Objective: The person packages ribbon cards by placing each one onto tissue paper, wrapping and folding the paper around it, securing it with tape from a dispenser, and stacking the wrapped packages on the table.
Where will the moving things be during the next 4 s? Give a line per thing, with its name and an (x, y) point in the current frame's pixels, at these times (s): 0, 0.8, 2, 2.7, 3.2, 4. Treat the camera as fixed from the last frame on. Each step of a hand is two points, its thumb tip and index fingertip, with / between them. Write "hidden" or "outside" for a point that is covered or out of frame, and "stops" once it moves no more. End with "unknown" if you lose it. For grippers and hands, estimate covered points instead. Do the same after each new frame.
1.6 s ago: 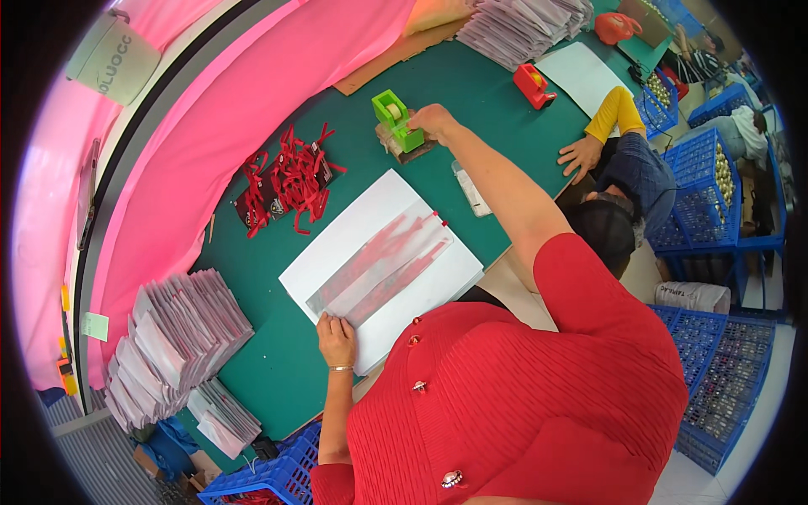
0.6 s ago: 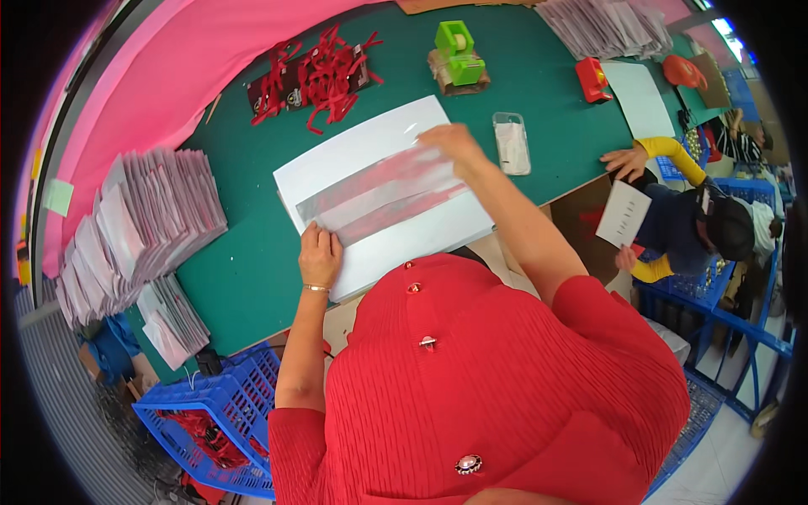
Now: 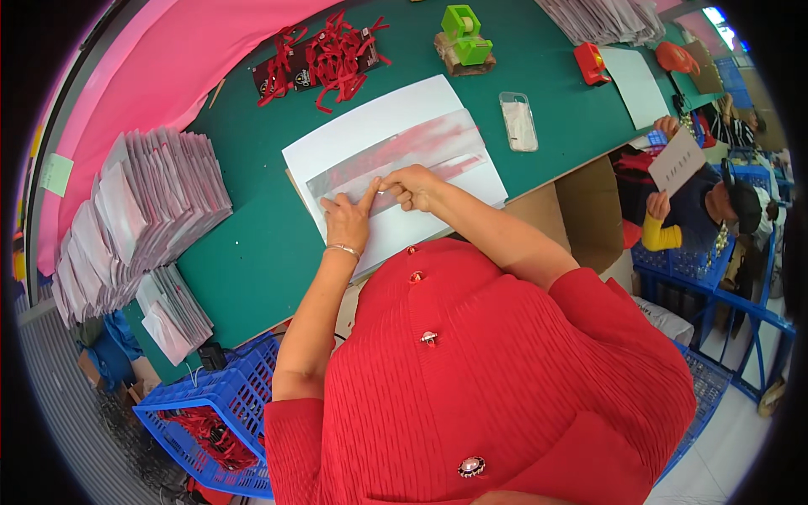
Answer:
tissue-wrapped ribbon card package: (396, 164) (396, 158) (358, 191) (328, 166) (249, 146) (237, 150)
left hand: (353, 208)/(377, 181) (348, 210)/(375, 182) (360, 227)/(342, 215) (316, 175)/(312, 176) (248, 184)/(233, 187) (267, 164)/(244, 152)
right hand: (380, 180)/(383, 186) (443, 138)/(450, 130) (372, 193)/(359, 154) (339, 152)/(344, 115) (253, 133)/(261, 131) (358, 45)/(368, 36)

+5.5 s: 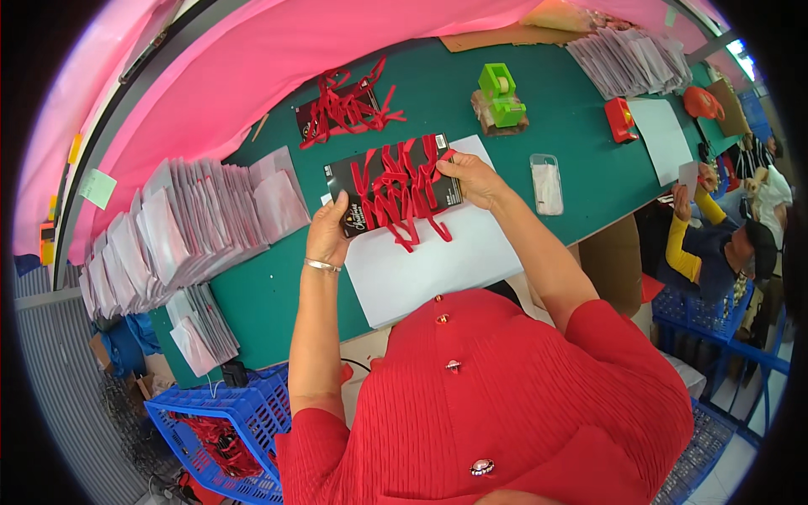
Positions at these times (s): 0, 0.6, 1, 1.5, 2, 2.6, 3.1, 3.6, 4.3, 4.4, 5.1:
black card with red ribbons: (395, 187) (470, 155) (425, 221) (406, 230) (398, 238) (400, 242) (401, 241) (400, 235) (400, 235) (400, 235) (393, 232)
left hand: (344, 191)/(354, 193) (430, 156)/(432, 171) (384, 228)/(374, 246) (368, 238)/(356, 249) (356, 247)/(346, 258) (352, 254)/(348, 251) (383, 281)/(365, 263) (379, 284)/(374, 272) (363, 270)/(353, 264) (359, 267)/(349, 262) (349, 267)/(336, 265)
right hand: (440, 162)/(431, 162) (512, 130)/(509, 139) (467, 191)/(470, 197) (456, 205)/(459, 200) (553, 188)/(560, 187) (514, 213)/(521, 205) (462, 256)/(464, 252) (459, 246)/(458, 245) (473, 214)/(477, 213) (476, 210)/(480, 210) (408, 245)/(399, 220)

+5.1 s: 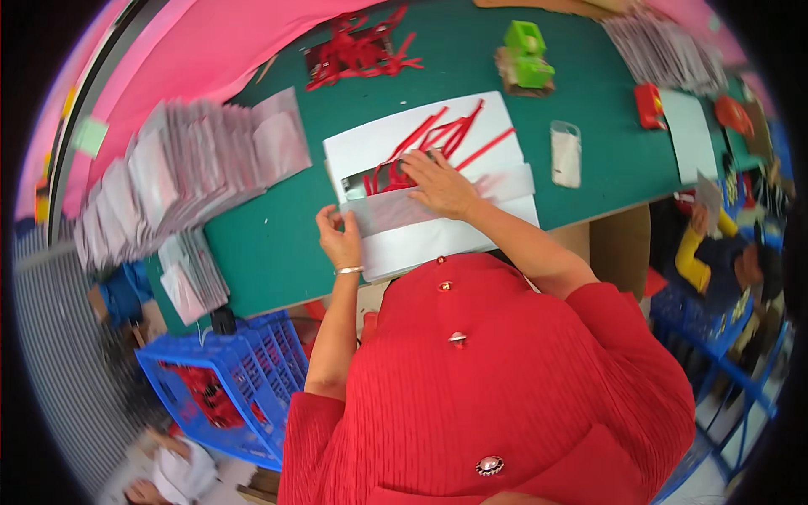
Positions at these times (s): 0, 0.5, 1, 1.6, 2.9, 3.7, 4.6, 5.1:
black card with red ribbons: (396, 181) (398, 180) (400, 179) (423, 173) (407, 187) (400, 202) (412, 184) (401, 181)
white tissue paper sheet: (432, 189) (437, 184) (435, 168) (435, 156) (438, 181) (437, 181) (426, 176) (422, 175)
left hand: (346, 214)/(332, 211) (340, 197)/(334, 204) (356, 167)/(348, 172) (381, 184)/(373, 161) (367, 215)/(366, 215) (401, 224)/(382, 216) (383, 225)/(366, 216) (381, 228)/(363, 210)

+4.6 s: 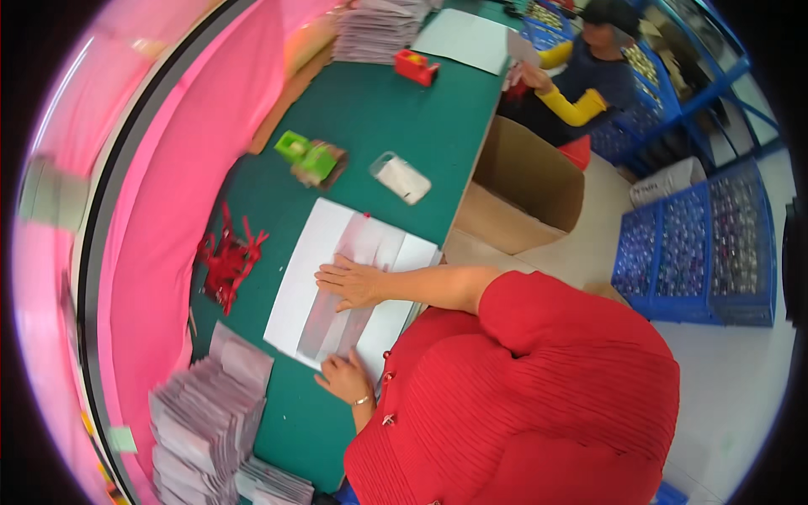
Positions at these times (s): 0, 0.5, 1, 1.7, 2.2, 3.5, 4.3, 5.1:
left hand: (351, 350)/(336, 355) (351, 353)/(330, 353) (354, 353)/(331, 354) (355, 352)/(332, 353) (354, 349)/(331, 352) (347, 343)/(340, 319) (344, 356)/(336, 325) (355, 310)/(350, 289)
right hand: (335, 310)/(315, 284) (434, 171)/(436, 169) (314, 148)/(314, 148) (331, 160)/(341, 155) (333, 213)/(339, 211) (344, 300)/(346, 326) (377, 251)/(386, 249) (352, 272)/(347, 261)

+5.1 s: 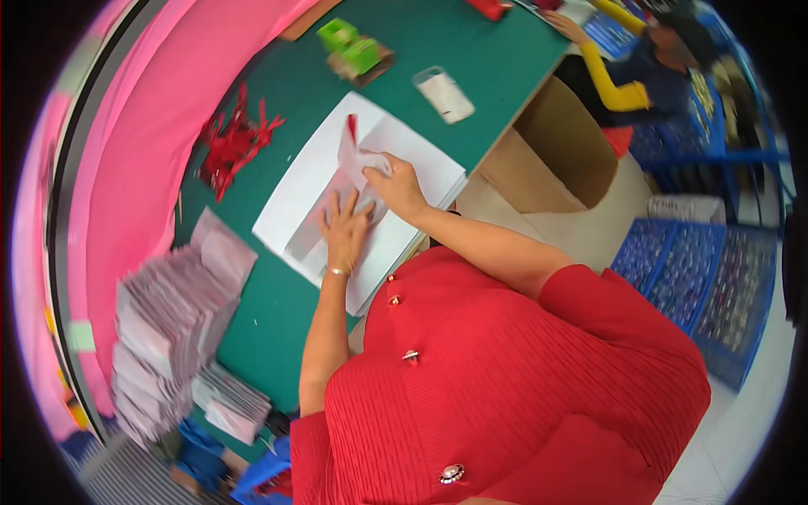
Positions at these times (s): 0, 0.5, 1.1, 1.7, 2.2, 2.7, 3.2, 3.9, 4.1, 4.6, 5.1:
white tissue paper sheet: (338, 202) (342, 218) (312, 240) (331, 229) (329, 230) (320, 233) (244, 237) (225, 252) (221, 247) (228, 265) (228, 265)
left hand: (359, 220)/(358, 197) (297, 232)/(288, 214) (322, 258)/(296, 244) (341, 239)/(310, 232) (348, 275)/(341, 272) (323, 239)/(319, 246) (237, 268)/(236, 272) (261, 249)/(234, 252) (258, 246)/(231, 249) (266, 369)/(256, 364) (295, 476)/(294, 470)
right hand: (367, 177)/(364, 165) (338, 254)/(325, 225) (304, 252)/(289, 231) (340, 247)/(314, 225) (344, 236)/(316, 215) (338, 236)/(312, 215) (248, 217)/(255, 213) (237, 224)/(242, 214) (254, 163)/(256, 159) (288, 182)/(287, 183) (276, 356)/(270, 355)

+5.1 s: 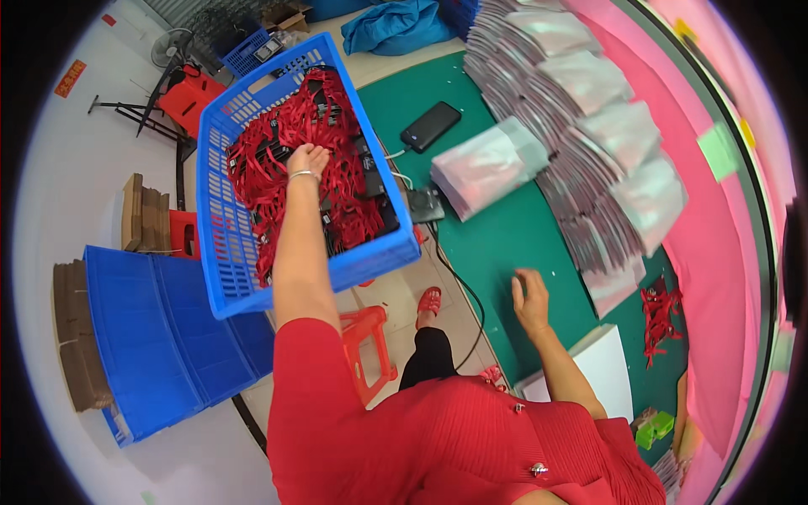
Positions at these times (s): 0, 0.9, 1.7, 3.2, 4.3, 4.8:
bundle of black cards with red ribbons: (309, 120) (304, 104) (306, 108) (728, 382) outside (591, 504)
left hand: (313, 143)/(318, 144) (322, 91)/(310, 129) (325, 99)/(309, 110) (736, 351)/(734, 327) outside (603, 492)/(603, 489)
right hand: (518, 282)/(521, 273) (505, 308)/(512, 290) (507, 313)/(512, 295) (566, 463)/(577, 462) outside outside

